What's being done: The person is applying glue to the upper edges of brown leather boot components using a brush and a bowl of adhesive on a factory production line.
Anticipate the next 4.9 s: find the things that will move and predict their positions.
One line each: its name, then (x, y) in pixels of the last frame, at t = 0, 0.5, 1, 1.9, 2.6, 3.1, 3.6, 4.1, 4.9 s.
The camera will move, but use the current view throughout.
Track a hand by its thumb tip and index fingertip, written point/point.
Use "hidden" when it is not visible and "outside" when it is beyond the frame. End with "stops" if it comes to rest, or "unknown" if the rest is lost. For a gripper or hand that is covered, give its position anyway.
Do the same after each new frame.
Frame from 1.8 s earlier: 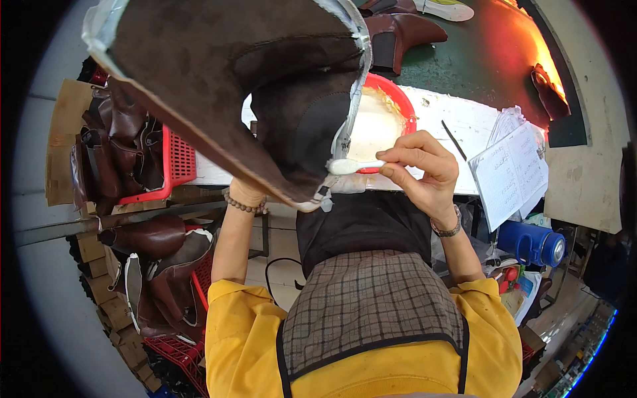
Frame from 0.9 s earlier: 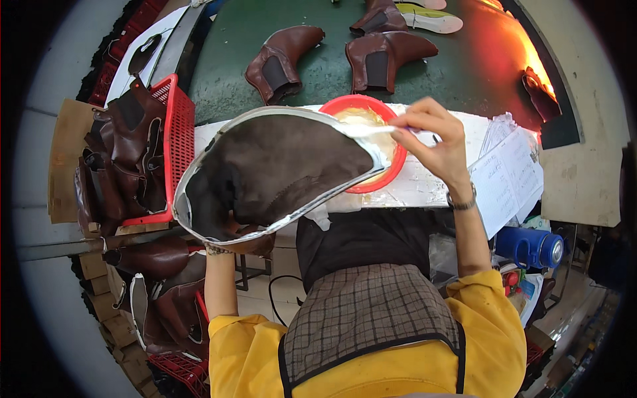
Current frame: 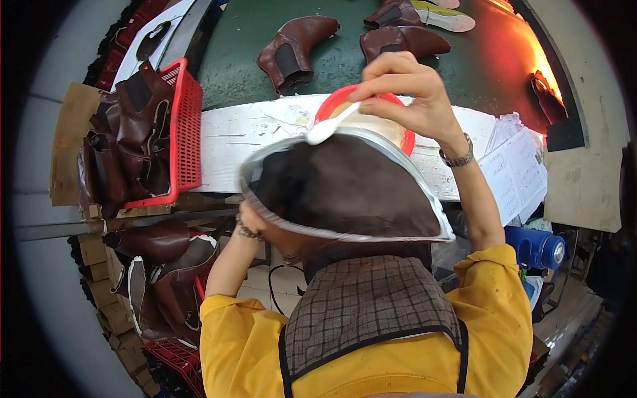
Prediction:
white and purple toothbrush: (340, 117) (410, 119) (439, 107) (438, 107) (438, 104) (427, 106) (444, 101) (440, 102) (401, 105)
brown leather boot upper: (333, 194) (286, 142) outside outside stops
brown leather boot upper: (294, 52) (294, 52) (294, 52) (301, 43) (301, 46) (316, 42) stops
left hand: (276, 211)/(284, 149) (242, 196)/(241, 134) (297, 9)/outside (306, 61)/(259, 45) (344, 50)/(347, 37) (285, 41)/(276, 16) (272, 133)/(258, 118) (96, 181)/(76, 163) (233, 169)/(206, 178)
right hand: (366, 113)/(358, 102) (417, 128)/(415, 119) (436, 122)/(434, 121) (435, 120)/(434, 119) (435, 118)/(435, 116) (424, 119)/(425, 116) (439, 113)/(437, 110) (437, 115)/(435, 112) (414, 110)/(411, 102)

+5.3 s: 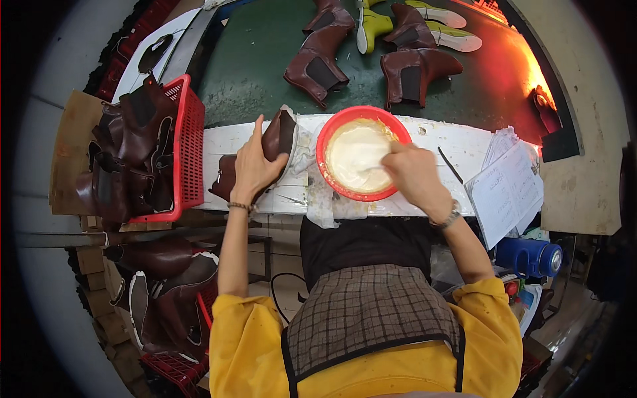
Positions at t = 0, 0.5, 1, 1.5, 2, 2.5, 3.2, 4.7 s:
white and purple toothbrush: (383, 166) (392, 136) (376, 140) (410, 155) (388, 139) (396, 144) (389, 142) (379, 121)
brown leather boot upper: (261, 157) (303, 186) (294, 155) (277, 157) (306, 147) (313, 130) (309, 87) (304, 179)
left hand: (285, 156)/(260, 118) (314, 172)/(319, 155) (290, 127)/(285, 118) (285, 209)/(258, 143) (294, 208)/(265, 144) (309, 209)/(253, 138) (308, 152)/(274, 112) (235, 214)/(282, 179)
right hand: (392, 167)/(391, 167) (404, 134)/(407, 125) (384, 152)/(386, 140) (416, 158)/(420, 149) (395, 145)/(393, 136) (408, 145)/(407, 135) (396, 150)/(395, 136) (394, 124)/(394, 114)

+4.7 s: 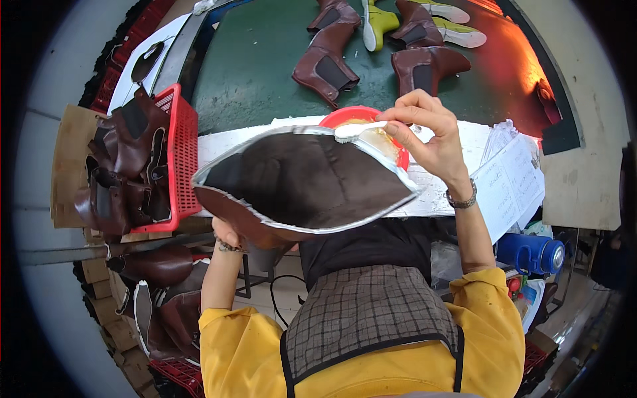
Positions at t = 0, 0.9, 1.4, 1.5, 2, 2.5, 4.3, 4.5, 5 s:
white and purple toothbrush: (373, 125) (442, 131) (430, 131) (428, 131) (432, 129) (303, 175) (361, 177) (375, 170) (361, 174)
brown leather boot upper: (299, 187) (249, 97) (257, 79) stops
stained white rag: (298, 152) (298, 152) (298, 152) (298, 152) (288, 154) (282, 165) (250, 139) (288, 151) (288, 151)
left hand: (231, 225)/(277, 187) (224, 124)/(245, 109) (272, 118)/(267, 105) (300, 150)/(295, 138) (317, 158)/(309, 142) (246, 167)/(271, 144) (236, 147)/(244, 143) (276, 156)/(273, 141) (339, 154)/(335, 145)
right hand: (389, 128)/(389, 117) (442, 136)/(435, 137) (432, 139)/(426, 147) (429, 139)/(423, 147) (434, 137)/(427, 142) (317, 185)/(319, 176) (366, 188)/(358, 208) (386, 166)/(372, 189) (373, 172)/(358, 196)

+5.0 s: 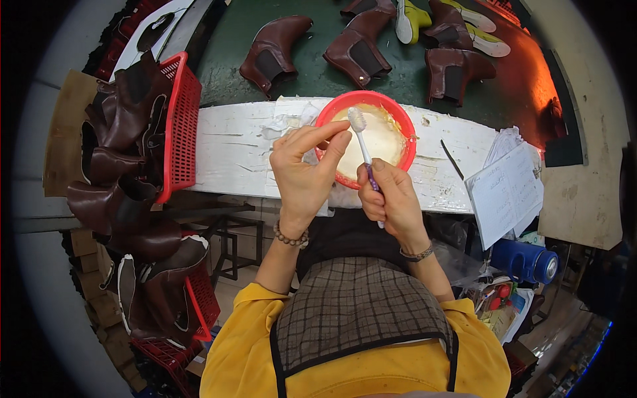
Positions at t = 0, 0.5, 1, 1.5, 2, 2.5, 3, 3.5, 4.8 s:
white and purple toothbrush: (366, 159) (357, 155) (450, 125) (442, 129) (439, 124) (404, 129) (414, 140) (411, 131) (414, 133)
brown leather boot upper: hidden hidden (132, 306) (132, 306) (73, 304) (192, 101) (264, 139) (271, 173) (260, 134)
left hand: (346, 136)/(343, 126) (320, 135)/(328, 134) (271, 85)/(278, 92) (133, 243)/(108, 234) (80, 324)/(68, 322) (221, 121)/(241, 89) (265, 121)/(240, 76) (270, 141)/(278, 135) (273, 175)/(227, 133)
right hand: (378, 158)/(360, 182) (360, 173)/(356, 184) (447, 139)/(437, 147) (443, 135)/(433, 141) (438, 139)/(429, 147) (415, 135)/(416, 127) (428, 146)/(427, 140) (422, 138)/(423, 127) (421, 140)/(425, 135)

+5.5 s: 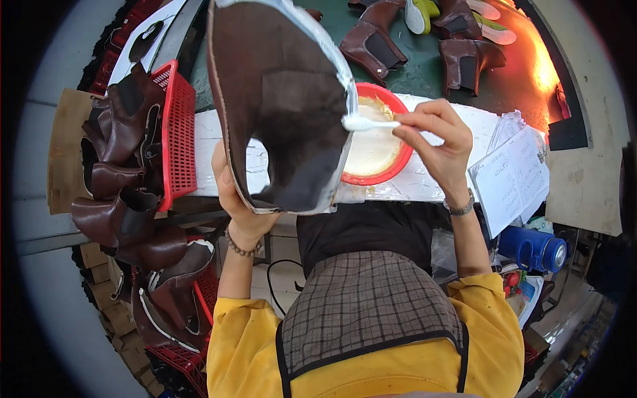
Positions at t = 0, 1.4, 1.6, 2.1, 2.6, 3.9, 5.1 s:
white and purple toothbrush: (383, 124) (388, 122) (368, 114) (312, 129) (402, 110) (442, 101) (375, 115)
brown leather boot upper: (282, 109) (275, 173) (298, 184) (355, 215) (279, 159) outside outside
brown leather boot upper: hidden hidden hidden hidden (125, 102) (125, 102) (248, 142)
left hand: (283, 191)/(226, 167) (243, 207)/(217, 163) (260, 201)/(237, 155) (291, 203)/(293, 155) (251, 197)/(233, 159) (295, 50)/(252, 35) (224, 127)/(200, 120)
right hand: (397, 131)/(401, 116) (400, 126)/(401, 116) (383, 117)/(383, 108) (336, 123)/(331, 110) (409, 117)/(409, 106) (435, 110)/(435, 109) (381, 123)/(378, 119)

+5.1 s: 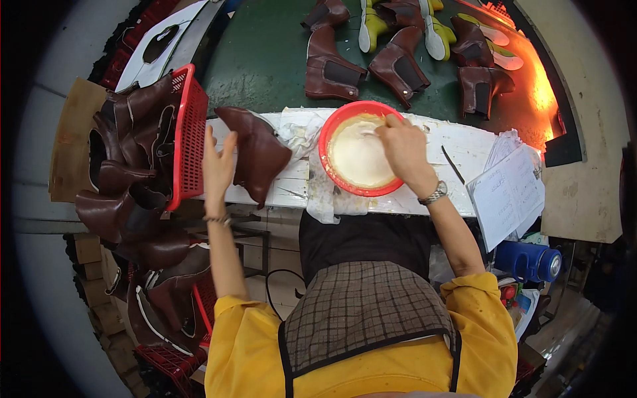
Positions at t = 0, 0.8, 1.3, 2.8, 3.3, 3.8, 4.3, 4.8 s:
white and purple toothbrush: (378, 132) (421, 154) (383, 139) (383, 132) (366, 173) (385, 141) (388, 140) (350, 121)
brown leather boot upper: (256, 152) (265, 140) (310, 184) (304, 120) (297, 103) (255, 156) (267, 179) (315, 199)
left hand: (233, 136)/(210, 127) (260, 122)/(256, 106) (314, 168)/(318, 147) (312, 198)/(257, 133) (297, 147)/(264, 119) (234, 220)/(237, 178) (216, 251)/(225, 215) (214, 255)/(238, 217)
right hand: (383, 140)/(381, 137) (431, 161)/(432, 156) (392, 147)/(392, 132) (394, 140)/(395, 126) (384, 177)/(382, 164) (394, 142)/(397, 139) (397, 143)/(396, 133) (370, 121)/(367, 109)

